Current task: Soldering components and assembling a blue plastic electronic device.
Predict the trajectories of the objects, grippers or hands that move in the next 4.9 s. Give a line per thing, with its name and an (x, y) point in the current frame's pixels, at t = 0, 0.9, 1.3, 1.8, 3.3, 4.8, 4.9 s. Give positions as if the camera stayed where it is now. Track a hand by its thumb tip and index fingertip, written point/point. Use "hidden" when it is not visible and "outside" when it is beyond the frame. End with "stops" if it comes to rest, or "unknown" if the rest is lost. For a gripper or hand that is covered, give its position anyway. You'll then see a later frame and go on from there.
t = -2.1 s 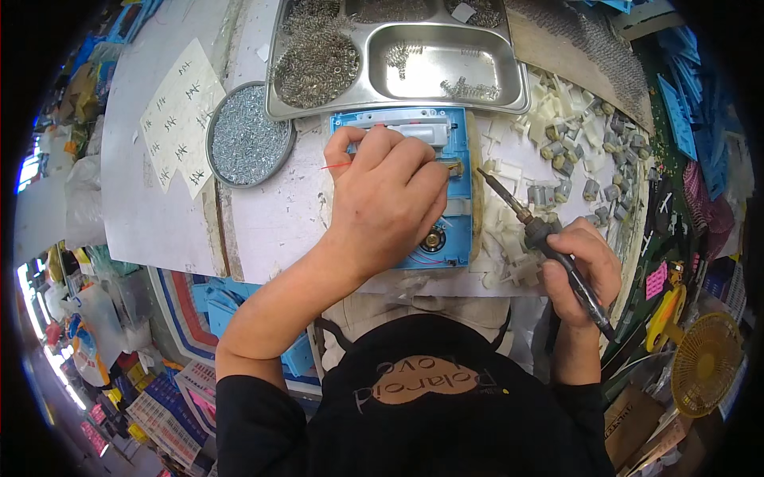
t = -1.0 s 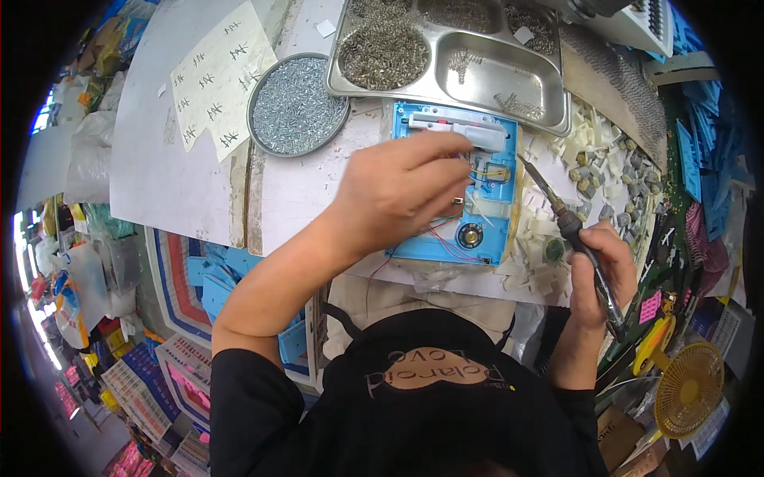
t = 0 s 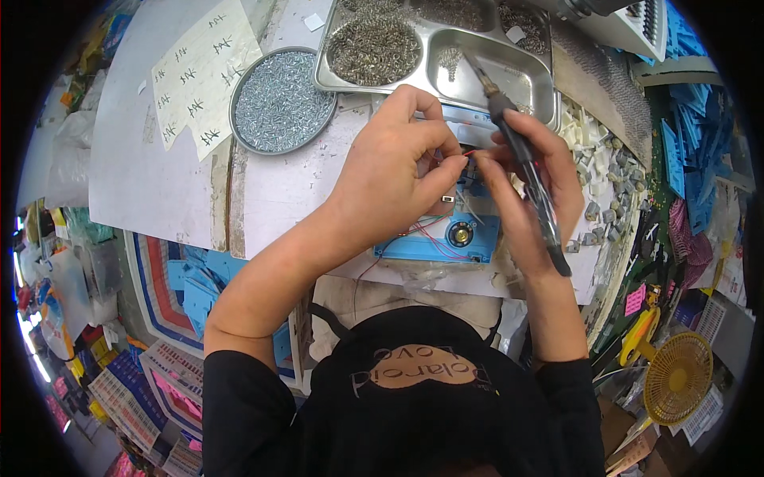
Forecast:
soldering iron: (511, 129) (526, 218) (523, 214) (525, 218) (554, 196) (526, 216) (527, 216)
thin red wire: (467, 153) (446, 149) (448, 147) (448, 147) (451, 125) (443, 147) (443, 147)
left hand: (455, 160)/(446, 154) (444, 155)/(430, 151) (443, 152)/(431, 150) (444, 152)/(432, 150) (443, 136)/(444, 123) (436, 153)/(429, 147) (437, 152)/(430, 147)
right hand: (484, 162)/(506, 117) (515, 234)/(535, 215) (512, 230)/(530, 212) (516, 233)/(527, 221) (544, 218)/(569, 193) (518, 233)/(536, 212) (517, 233)/(536, 212)

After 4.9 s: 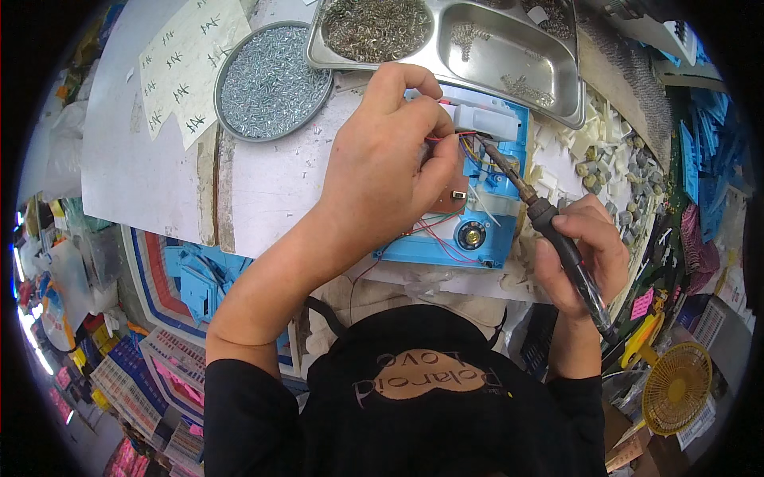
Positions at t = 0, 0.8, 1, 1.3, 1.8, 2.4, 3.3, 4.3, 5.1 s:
soldering iron: (547, 219) (549, 216) (549, 216) (551, 217) (551, 218) (541, 210) (541, 209) hidden (590, 241)
left hand: (448, 141)/(440, 134) (445, 140)/(439, 133) (445, 140)/(438, 133) (446, 142)/(439, 135) (445, 144)/(440, 135) (454, 141)/(446, 132) (453, 139)/(445, 130) (450, 142)/(444, 132) (445, 159)/(458, 140)

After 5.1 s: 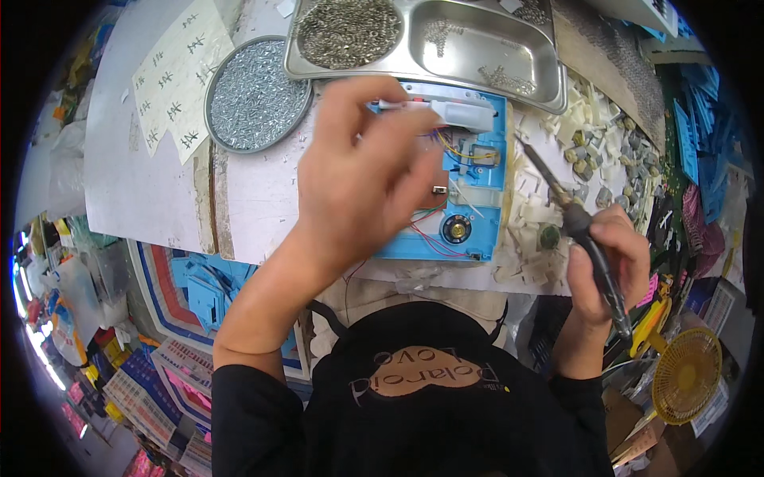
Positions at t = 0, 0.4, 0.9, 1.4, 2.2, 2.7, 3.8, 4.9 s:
soldering iron: (579, 227) (582, 213) (515, 154) (566, 267) (536, 265) (551, 266) (549, 267) (535, 265)
thin white wire: (466, 199) (484, 187) (477, 178) hidden hidden hidden hidden hidden
left hand: (422, 155)/(432, 134) (461, 190)/(463, 184) (457, 184)/(454, 178) (444, 212)/(451, 203) unknown
right hand: (567, 246)/(594, 225) (557, 236)/(589, 199) (492, 184)/(505, 138) (575, 288)/(580, 261) (535, 282)/(538, 262) (553, 287)/(558, 261) (552, 292)/(558, 265) (535, 286)/(540, 260)

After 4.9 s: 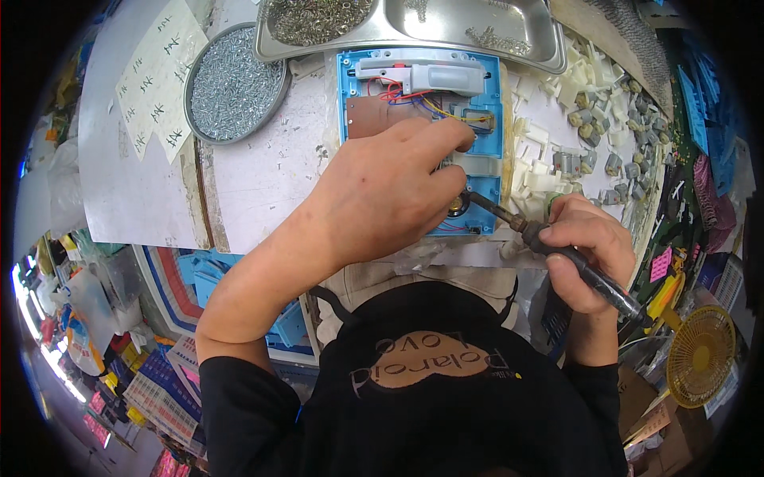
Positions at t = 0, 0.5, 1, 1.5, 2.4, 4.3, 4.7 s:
soldering iron: (543, 240) (583, 251) (675, 269) (700, 247) hidden hidden hidden
blue plastic back cover: hidden hidden hidden hidden hidden (721, 120) (699, 113)
left hand: (437, 189)/(442, 183) (435, 187)/(443, 182) (402, 193)/(427, 176) (396, 187)/(420, 172) (438, 152)/(462, 121) (466, 97)/(482, 82) (483, 122)/(524, 36)
right hand: (544, 263)/(548, 234) (588, 276)/(595, 246) (682, 284)/(683, 266) (708, 243)/(708, 235) (484, 121)/(511, 126) unknown

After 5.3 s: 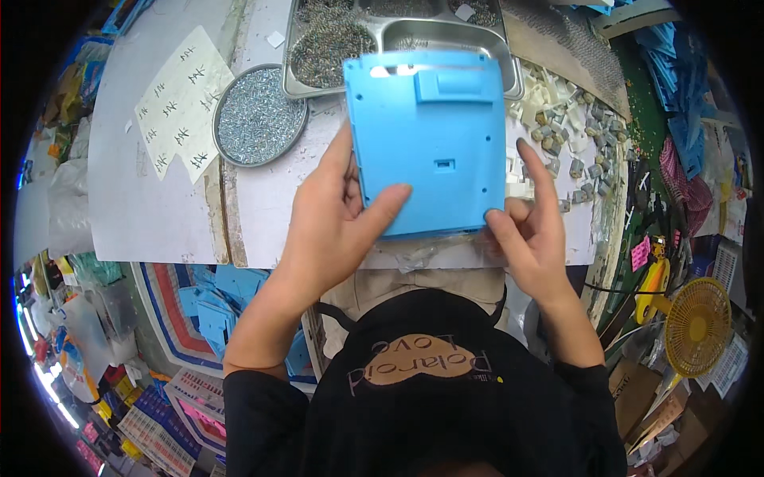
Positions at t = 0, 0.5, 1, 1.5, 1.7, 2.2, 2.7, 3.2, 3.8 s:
blue plastic back cover: (427, 143) (419, 161) stops
left hand: (401, 183)/(370, 123) (392, 193)/(360, 119) (382, 214)/(359, 167) (256, 130)/(248, 126) (259, 130)/(256, 131) (256, 112)/(247, 121) (250, 122)/(242, 132) (304, 150)/(298, 151) (335, 144)/(331, 144)
right hand: (489, 209)/(514, 146) (470, 222)/(484, 158) (471, 229)/(463, 149) (479, 222)/(465, 151) (434, 168)/(422, 133) (280, 99)/(277, 93) (419, 56)/(422, 52) (468, 95)/(467, 88) (479, 152)/(477, 139)

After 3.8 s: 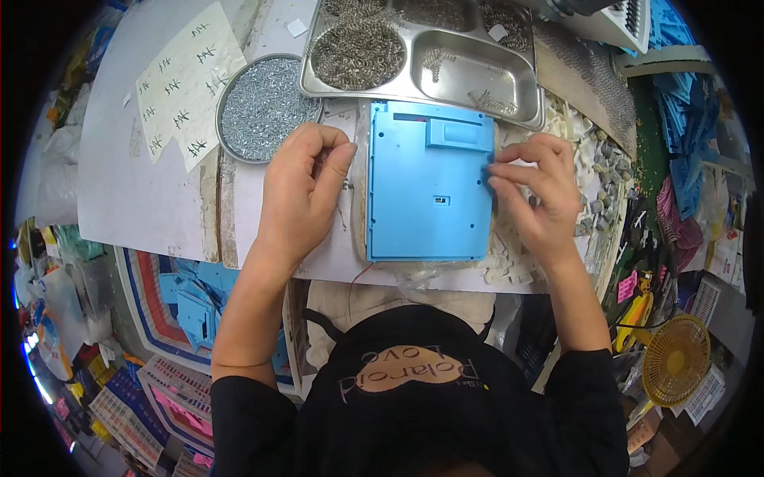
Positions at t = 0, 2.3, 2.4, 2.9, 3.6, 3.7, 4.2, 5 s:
gray electric screwdriver: (587, 5) (638, 97) (641, 120) (649, 129) (667, 165) (671, 174) (657, 290) (634, 238)
left hand: (348, 153)/(342, 152) (257, 138)/(241, 148) (277, 134)/(263, 138) (396, 127)/(392, 114) (493, 134)/(492, 112) (503, 152)/(503, 133) (453, 259)/(465, 250) (272, 120)/(266, 113)
right hand: (492, 180)/(494, 168) (590, 40)/outside (573, 54)/(550, 19) (595, 63)/(568, 29) (691, 162)/(672, 90) (703, 184)/(692, 110) (657, 349)/(693, 278) (626, 293)/(634, 219)

